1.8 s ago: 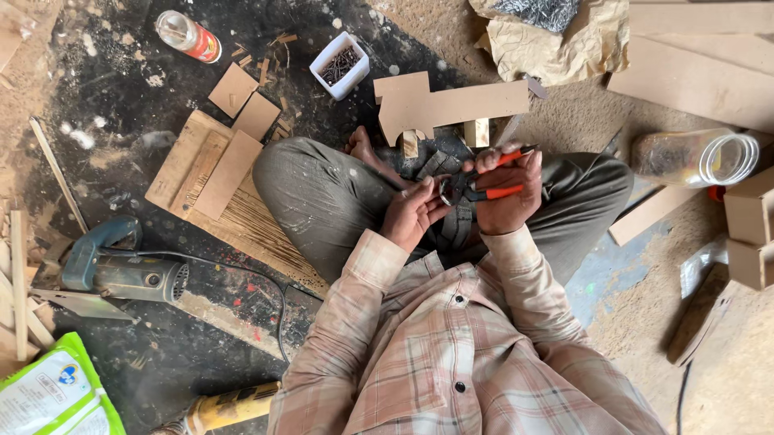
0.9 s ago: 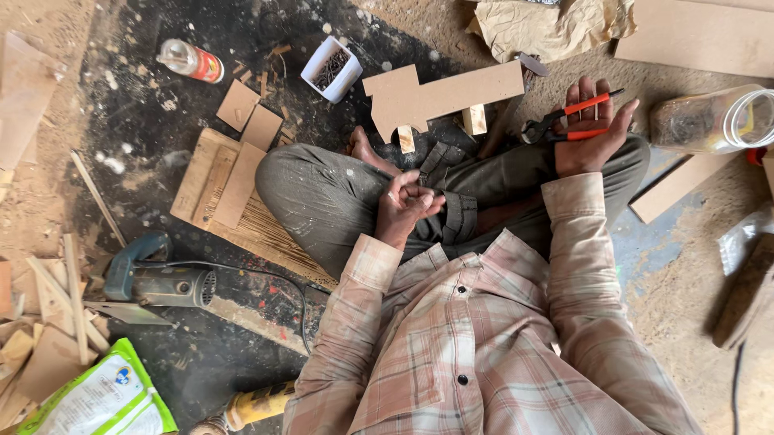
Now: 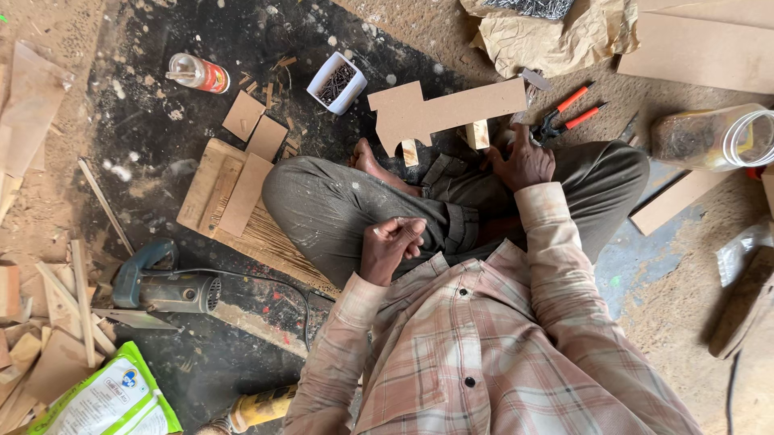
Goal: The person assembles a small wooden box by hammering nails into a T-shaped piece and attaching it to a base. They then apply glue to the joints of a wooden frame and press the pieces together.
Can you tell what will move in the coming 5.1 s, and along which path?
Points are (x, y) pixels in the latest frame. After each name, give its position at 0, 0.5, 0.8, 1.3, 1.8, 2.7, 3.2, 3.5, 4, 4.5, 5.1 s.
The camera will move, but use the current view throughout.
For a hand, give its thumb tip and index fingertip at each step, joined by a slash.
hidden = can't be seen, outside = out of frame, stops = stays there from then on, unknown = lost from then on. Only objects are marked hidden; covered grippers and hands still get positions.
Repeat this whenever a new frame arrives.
hammer with wooden handle: (518, 117) (517, 117) (523, 117) (570, 119) (561, 122) (565, 115) (564, 114) (563, 114) (564, 114) (566, 113) (459, 144)
left hand: (418, 225)/(423, 226) (387, 204)/(386, 186) (387, 198)/(385, 173) (394, 189)/(383, 168) (397, 136)/(380, 104) (397, 138)/(374, 109) (393, 139)/(378, 112) (394, 137)/(382, 117) (395, 137)/(387, 120) (404, 138)/(396, 121) (406, 137)/(394, 122)
right hand: (488, 150)/(515, 124) (492, 134)/(516, 134) (494, 124)/(520, 128) (567, 130)/(559, 134) (548, 147)/(545, 154) (546, 146)/(542, 154) (546, 146)/(541, 151) (545, 146)/(541, 152) (546, 146)/(541, 151) (555, 143)/(546, 152) (476, 182)/(490, 146)

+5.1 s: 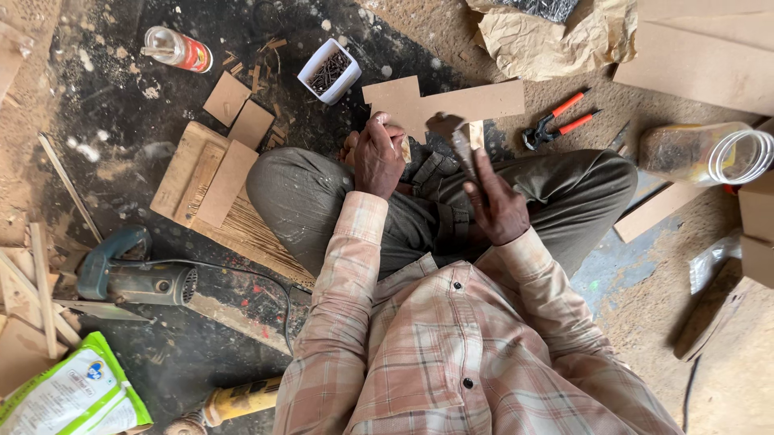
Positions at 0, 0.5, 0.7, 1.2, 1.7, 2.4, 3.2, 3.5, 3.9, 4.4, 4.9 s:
hammer with wooden handle: (463, 152) (436, 149) (434, 151) (436, 151) (437, 151) (438, 150) (440, 152) (435, 153) stops
left hand: (400, 133)/(388, 117) (400, 136)/(387, 118) (402, 136)/(388, 118) (404, 133)/(388, 117) (406, 133)/(388, 117) (403, 137)/(387, 117) (396, 115)/(389, 115) stops
right hand: (469, 184)/(485, 149) (450, 185)/(452, 151) (452, 187)/(454, 153) (450, 187)/(452, 155) (451, 190)/(453, 156) (450, 187)/(455, 153) (452, 189)/(458, 158) (449, 189)/(453, 156) stops

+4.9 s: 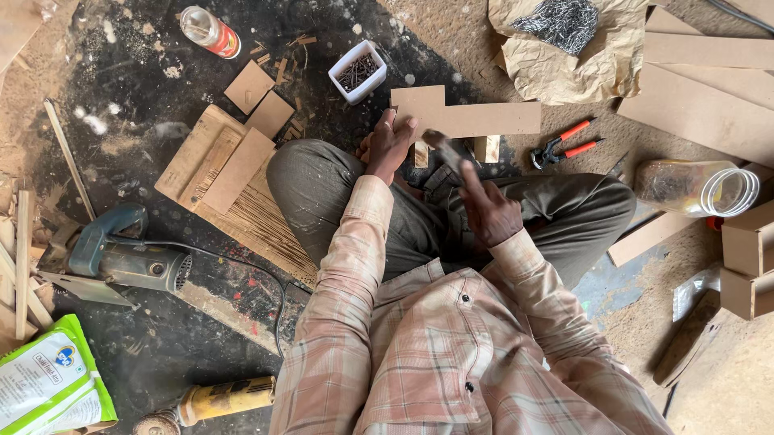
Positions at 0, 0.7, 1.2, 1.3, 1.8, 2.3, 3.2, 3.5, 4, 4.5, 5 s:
hammer with wooden handle: (450, 157) (446, 156) (456, 155) (449, 154) (532, 168) (533, 169) (494, 189) stops
T-shaped wooden box assembly: (456, 120) (456, 121) (456, 121) (458, 122) (455, 123) (441, 119) (446, 161) (432, 137) (429, 118) (423, 123) (445, 133)
left hand: (416, 118)/(409, 115) (416, 117)/(407, 113) (417, 116)/(403, 107) (417, 118)/(407, 110) (409, 115)/(406, 117) (388, 113)/(390, 121) (374, 118)/(380, 116) (364, 110)/(371, 110) (370, 89)/(372, 87) (371, 99)/(366, 104) (416, 99)/(409, 89)
right hand: (463, 193)/(471, 162) (463, 193)/(466, 162) (464, 190)/(468, 160) (462, 194)/(464, 162) (512, 195)/(517, 196) (521, 180)/(512, 184) (530, 195)/(522, 182) (526, 147)/(505, 136) (521, 116)/(501, 104) (511, 130)/(507, 113) (506, 155)/(524, 138)

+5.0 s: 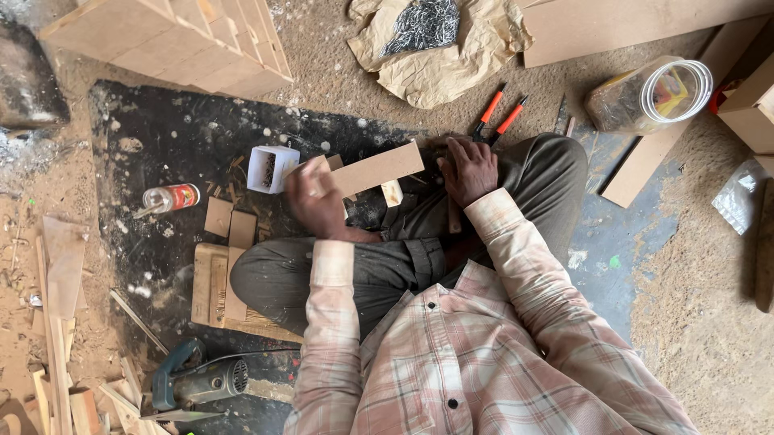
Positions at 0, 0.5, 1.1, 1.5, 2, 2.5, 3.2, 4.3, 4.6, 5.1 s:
hammer with wooden handle: (451, 193) (451, 193) (451, 193) (451, 193) (446, 191) (490, 185) (488, 190) stops
left hand: (325, 167)/(315, 163) (396, 73)/(392, 60) (396, 53)/(392, 43) (391, 57)/(394, 43) (384, 45)/(389, 41) (373, 117)/(371, 110) (390, 111)/(384, 99) (396, 46)/(388, 36) (395, 45)/(398, 36) (382, 49)/(382, 46)
right hand: (440, 163)/(449, 139) (438, 160)/(448, 145) (435, 162)/(443, 145) (433, 164)/(442, 145) (440, 162)/(452, 141) (479, 165)/(472, 151) (477, 180)/(472, 151) (470, 183)/(465, 155) stops

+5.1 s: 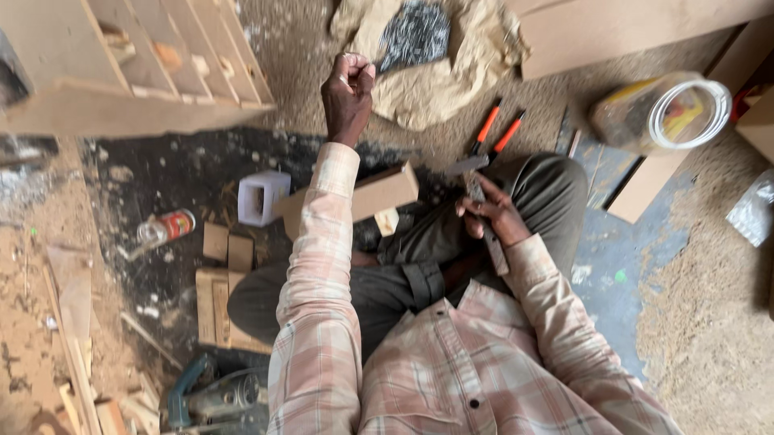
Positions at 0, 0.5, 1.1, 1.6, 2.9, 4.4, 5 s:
hammer with wooden handle: (481, 211) (484, 206) (482, 200) (480, 200) (479, 202) (463, 201) (439, 202)
left hand: (368, 68)/(368, 64) (397, 192)/(401, 185) (399, 185)/(398, 173) (401, 184)/(395, 175) (401, 183)/(397, 177) (409, 186)/(404, 185) (410, 187)/(402, 177)
right hand: (470, 203)/(463, 174) (480, 191)/(462, 179) (489, 187)/(463, 174) (486, 185)/(462, 173) (486, 188)/(461, 173) (462, 220)/(479, 176) (455, 227)/(447, 199)

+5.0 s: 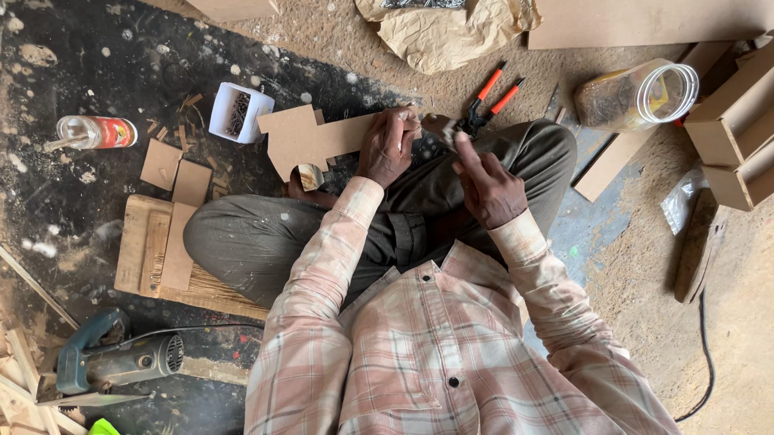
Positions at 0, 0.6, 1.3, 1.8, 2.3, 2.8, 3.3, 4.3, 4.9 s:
hammer with wooden handle: (451, 137) (442, 136) (454, 134) (453, 133) (441, 136) (454, 130) (439, 136) (486, 134) (494, 136)
left hand: (410, 130)/(408, 114) (413, 128)/(409, 113) (403, 136)/(405, 102) (412, 140)/(412, 106) (410, 138)/(412, 106) (407, 142)/(413, 109) (405, 138)/(413, 106) (412, 123)/(407, 105) outside
right hand: (457, 170)/(461, 134) (458, 171)/(457, 137) (463, 167)/(463, 132) (460, 169)/(462, 134) (460, 165)/(456, 133) (461, 168)/(464, 134) (464, 167)/(455, 133) (484, 148)/(479, 127) (495, 139)/(480, 126)

